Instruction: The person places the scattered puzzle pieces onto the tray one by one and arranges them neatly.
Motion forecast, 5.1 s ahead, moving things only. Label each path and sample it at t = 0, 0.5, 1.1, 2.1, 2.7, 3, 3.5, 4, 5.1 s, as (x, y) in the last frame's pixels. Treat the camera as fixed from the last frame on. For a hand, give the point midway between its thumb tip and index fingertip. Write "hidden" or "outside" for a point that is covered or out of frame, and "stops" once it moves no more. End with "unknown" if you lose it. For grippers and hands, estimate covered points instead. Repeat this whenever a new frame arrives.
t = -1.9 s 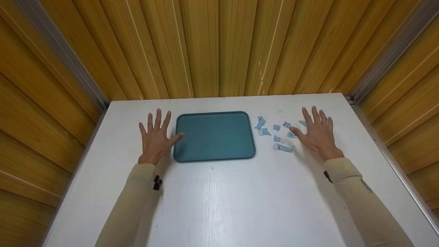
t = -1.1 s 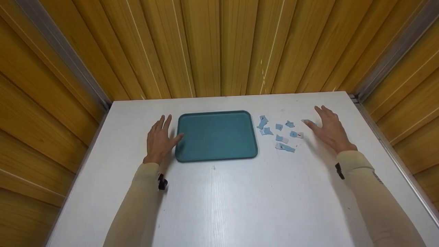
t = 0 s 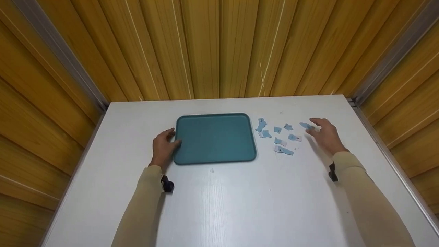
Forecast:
long tapered light blue puzzle piece: (307, 126) (307, 126) (308, 126) (299, 122) (287, 117) (279, 118) (263, 121) (243, 129) (208, 145)
right hand: (313, 127) (314, 128) (315, 130) (307, 127) (295, 122) (286, 122) (270, 125) (251, 132) (215, 148)

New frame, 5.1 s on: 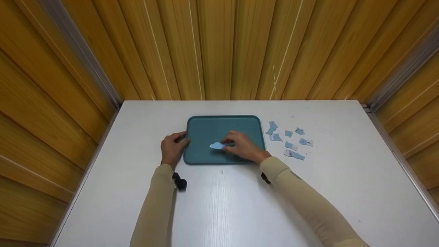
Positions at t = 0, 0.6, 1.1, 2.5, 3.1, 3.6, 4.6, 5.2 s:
long tapered light blue puzzle piece: (217, 146) (209, 149) (200, 155) (197, 157) stops
right hand: (225, 149) (216, 152) (207, 156) (209, 154) (228, 143) (246, 139) (276, 140) (291, 146)

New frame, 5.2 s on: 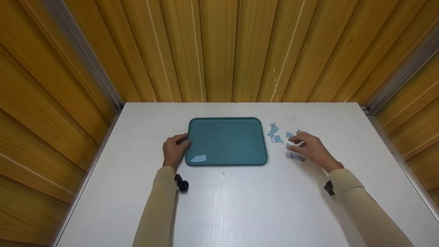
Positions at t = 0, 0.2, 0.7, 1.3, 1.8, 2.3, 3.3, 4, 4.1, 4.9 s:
long blue and white puzzle piece with black mark: (296, 156) (296, 156) (296, 156) (294, 156) (293, 155) (289, 150) (265, 147) (245, 149) (242, 150) (226, 156)
right hand: (293, 147) (296, 149) (301, 156) (303, 160) (301, 159) (297, 154) (273, 150) (253, 152) (250, 153) (233, 157)

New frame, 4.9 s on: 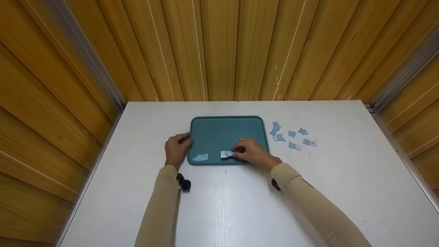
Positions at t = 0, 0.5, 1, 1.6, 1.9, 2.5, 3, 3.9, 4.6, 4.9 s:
long blue and white puzzle piece with black mark: (228, 154) (224, 155) stops
right hand: (236, 156) (230, 157) (228, 157) (227, 157) (227, 157) (236, 153) (247, 149) (277, 145) (296, 148) (300, 148)

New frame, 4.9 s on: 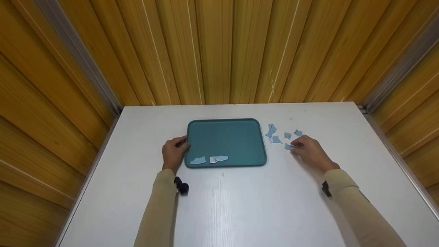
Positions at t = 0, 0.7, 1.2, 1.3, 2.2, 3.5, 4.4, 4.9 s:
short blue puzzle piece with white end: (289, 147) (290, 147) (289, 147) (289, 147) (289, 146) (265, 145) (251, 149) (241, 154)
right hand: (296, 150) (297, 151) (297, 151) (297, 151) (297, 150) (272, 149) (258, 153) (248, 157)

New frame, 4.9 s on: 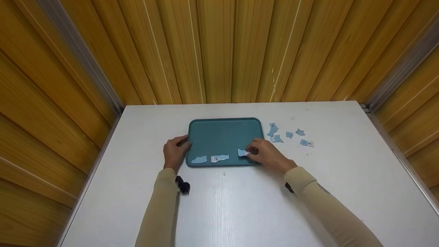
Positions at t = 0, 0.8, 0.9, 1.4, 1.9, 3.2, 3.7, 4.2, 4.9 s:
right hand: (249, 156) (243, 161) (243, 161) (242, 161) (250, 156) (295, 146) (307, 145) (313, 145) (315, 147)

